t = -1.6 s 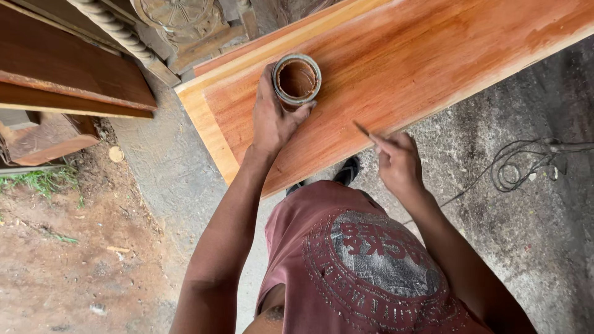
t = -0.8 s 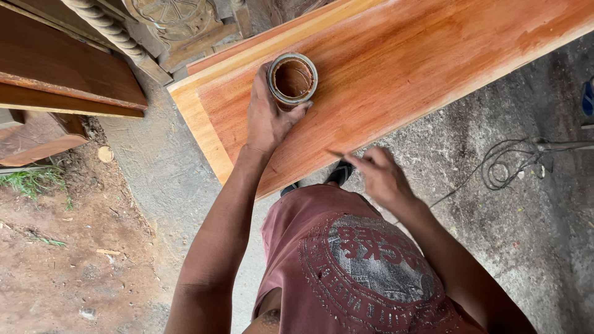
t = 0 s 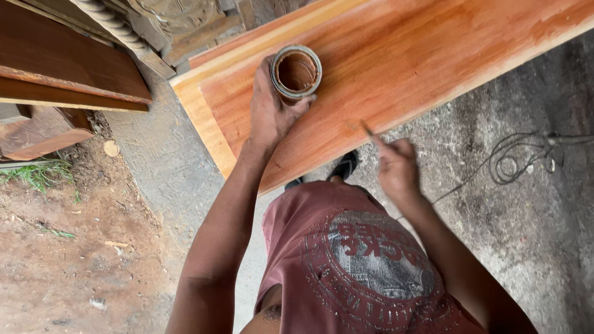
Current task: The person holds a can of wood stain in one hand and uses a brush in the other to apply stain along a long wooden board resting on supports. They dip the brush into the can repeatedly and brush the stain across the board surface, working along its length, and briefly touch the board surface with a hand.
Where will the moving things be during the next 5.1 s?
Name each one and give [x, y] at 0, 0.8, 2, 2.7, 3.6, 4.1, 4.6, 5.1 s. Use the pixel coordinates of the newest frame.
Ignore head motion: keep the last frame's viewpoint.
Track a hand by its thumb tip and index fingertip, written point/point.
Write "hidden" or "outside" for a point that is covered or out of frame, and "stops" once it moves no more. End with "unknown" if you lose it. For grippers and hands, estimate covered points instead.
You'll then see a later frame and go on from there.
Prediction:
open metal can of wood stain: [296, 71] [287, 157] [281, 158] [237, 94] [237, 96] stops
thin knife-like stain applicator (brush): [371, 135] [361, 154] [328, 154] [344, 124] [340, 123] [316, 144] [336, 131] [362, 132]
left hand: [314, 99]/[275, 56] [302, 181]/[262, 137] [287, 182]/[256, 140] [260, 114]/[214, 81] [260, 115]/[215, 85] stops
right hand: [387, 153]/[373, 133] [374, 164]/[362, 153] [358, 156]/[355, 146] [361, 138]/[351, 126] [344, 149]/[338, 130] [336, 156]/[324, 140] [345, 152]/[334, 130] [369, 151]/[367, 138]

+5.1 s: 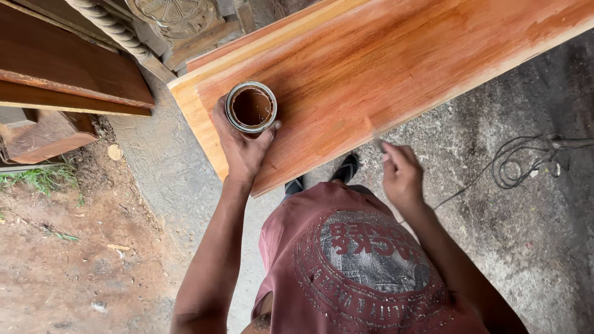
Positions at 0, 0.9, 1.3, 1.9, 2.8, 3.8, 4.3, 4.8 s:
open metal can of wood stain: [251, 107] [302, 92] [300, 92] [296, 92] [223, 156] [209, 200] [204, 188] [201, 183]
thin knife-like stain applicator (brush): [377, 139] [336, 150] [416, 141] [423, 107] [365, 139] [322, 162] [286, 187] [299, 180]
left hand: [278, 123]/[229, 94] [323, 118]/[288, 76] [321, 118]/[287, 76] [318, 117]/[282, 75] [250, 171]/[199, 141] [233, 217]/[188, 184] [224, 210]/[189, 167] [220, 205]/[188, 162]
right hand: [384, 158]/[381, 145] [358, 153]/[353, 142] [428, 150]/[425, 140] [427, 126]/[423, 109] [370, 159]/[364, 141] [335, 183]/[330, 166] [307, 199]/[303, 189] [316, 200]/[305, 180]

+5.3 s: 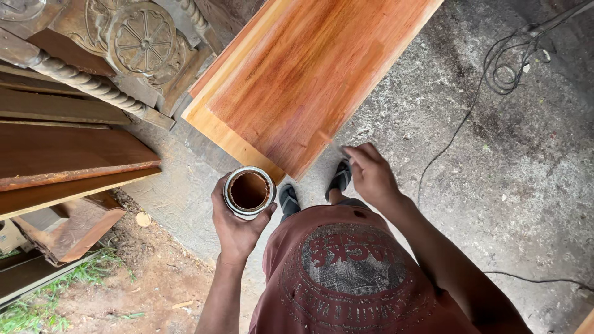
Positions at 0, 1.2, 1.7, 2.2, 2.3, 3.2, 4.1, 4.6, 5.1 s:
open metal can of wood stain: [250, 191] [242, 203] [247, 199] [245, 198] [243, 199] [248, 196] [244, 193] [246, 194] [224, 205]
thin knife-like stain applicator (brush): [338, 147] [322, 153] [315, 161] [320, 147] [306, 167] [346, 146] [319, 145] [274, 83] [266, 90]
left hand: [273, 207]/[229, 176] [268, 215]/[224, 190] [272, 212]/[228, 185] [268, 211]/[225, 185] [268, 211]/[226, 186] [272, 209]/[230, 182] [268, 204]/[223, 182] [271, 203]/[223, 185] [250, 212]/[202, 196]
right hand: [350, 167]/[339, 154] [336, 171]/[324, 160] [341, 167]/[329, 156] [331, 170]/[317, 156] [328, 175]/[312, 163] [357, 165]/[344, 150] [335, 158]/[322, 148] [294, 87]/[278, 82] [280, 102]/[272, 97]

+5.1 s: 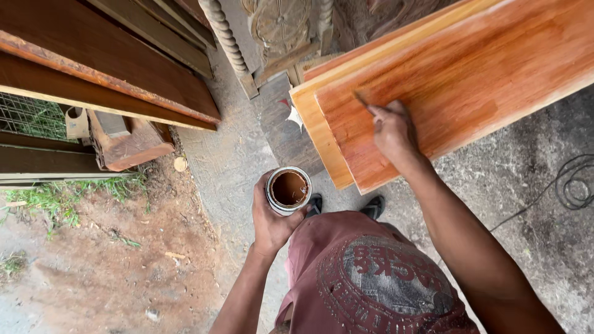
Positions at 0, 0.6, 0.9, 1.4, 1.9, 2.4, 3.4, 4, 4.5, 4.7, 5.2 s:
open metal can of wood stain: [289, 189] [286, 189] [304, 167] [442, 114] [546, 140] outside outside outside outside outside outside
thin knife-like stain applicator (brush): [365, 104] [351, 157] [489, 222] [533, 245] outside outside outside outside outside outside outside
left hand: [309, 206]/[274, 172] [307, 205]/[271, 171] [325, 187]/[289, 150] [455, 141]/[431, 90] [554, 170]/[540, 117] outside outside outside outside outside outside
right hand: [371, 121]/[366, 112] [378, 171]/[362, 155] [496, 237]/[492, 220] [539, 261]/[537, 249] outside outside outside outside outside outside outside

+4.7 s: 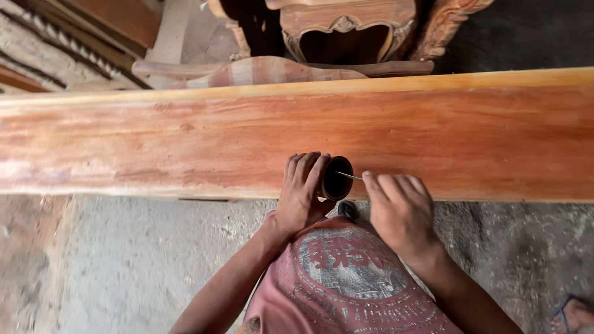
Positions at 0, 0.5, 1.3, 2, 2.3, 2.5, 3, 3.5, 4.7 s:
open metal can of wood stain: [335, 178] [333, 166] [306, 139] [306, 139] [305, 138] [304, 137] [306, 138] [307, 137] [301, 136]
thin knife-like stain applicator (brush): [354, 177] [364, 168] [421, 124] [403, 115] [413, 113] [387, 119] [424, 114] [377, 114] [434, 112]
left hand: [336, 194]/[325, 152] [341, 183]/[320, 144] [327, 157]/[299, 125] [328, 157]/[299, 127] [328, 156]/[299, 126] [328, 156]/[299, 125] [328, 156]/[299, 125] [329, 154]/[301, 124] [322, 153]/[292, 126]
right hand: [372, 184]/[367, 172] [386, 169]/[384, 163] [436, 140]/[433, 128] [415, 136]/[412, 123] [411, 135]/[410, 121] [403, 139]/[400, 127] [414, 138]/[414, 123] [375, 130]/[375, 127] [427, 134]/[427, 121]

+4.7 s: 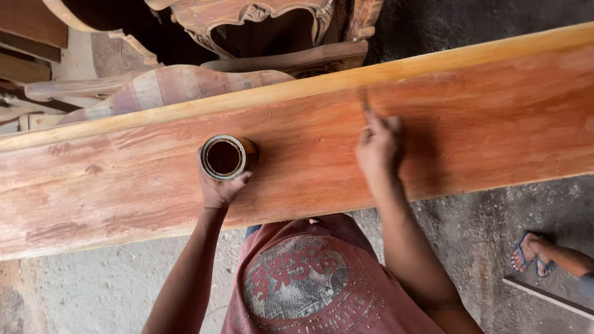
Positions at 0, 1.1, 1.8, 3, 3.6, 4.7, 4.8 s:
open metal can of wood stain: [226, 157] [226, 156] [227, 155] [161, 170] [179, 166] [158, 197] [156, 195]
thin knife-like stain applicator (brush): [367, 106] [380, 106] [430, 104] [328, 107] [240, 144] [168, 200] [172, 199]
left hand: [251, 172]/[216, 144] [253, 170]/[218, 144] [254, 169]/[217, 143] [181, 189]/[152, 154] [194, 196]/[155, 152] [170, 220]/[132, 177] [169, 219]/[130, 176]
right hand: [363, 131]/[361, 116] [396, 125]/[391, 112] [440, 124]/[448, 104] [330, 131]/[329, 114] [264, 159]/[249, 147] [180, 201]/[176, 197] [188, 201]/[183, 193]

